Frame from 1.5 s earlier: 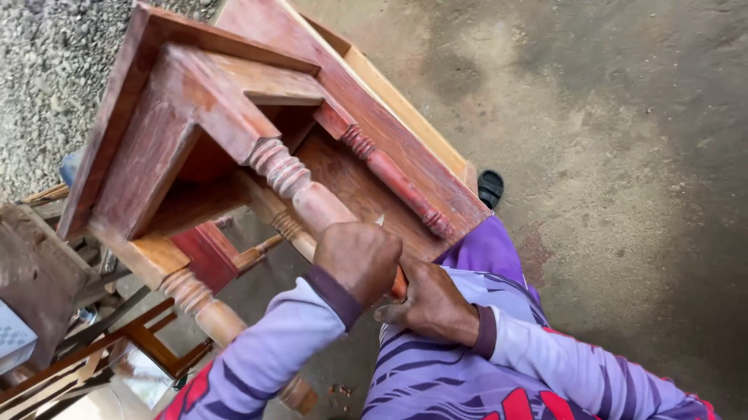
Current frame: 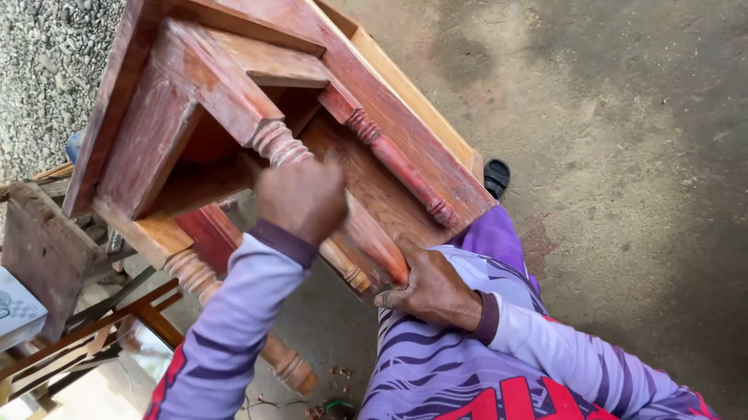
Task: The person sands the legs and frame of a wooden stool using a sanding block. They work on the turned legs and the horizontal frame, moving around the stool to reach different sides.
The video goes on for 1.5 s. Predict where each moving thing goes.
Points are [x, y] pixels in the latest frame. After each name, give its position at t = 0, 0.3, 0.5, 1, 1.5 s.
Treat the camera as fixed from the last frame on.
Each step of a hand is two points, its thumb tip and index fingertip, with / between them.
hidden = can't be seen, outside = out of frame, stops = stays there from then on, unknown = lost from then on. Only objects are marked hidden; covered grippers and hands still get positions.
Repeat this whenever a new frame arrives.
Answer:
small gray sanding block: [346, 203] [335, 182] [391, 251] [343, 194] [326, 180]
left hand: [343, 185]/[335, 193] [340, 190]/[333, 197] [368, 218]/[361, 219] [323, 170]/[319, 179] [320, 175]/[311, 182]
right hand: [382, 302]/[397, 236] [382, 303]/[388, 254] [381, 304]/[382, 234] [381, 300]/[385, 241] [384, 297]/[392, 240]

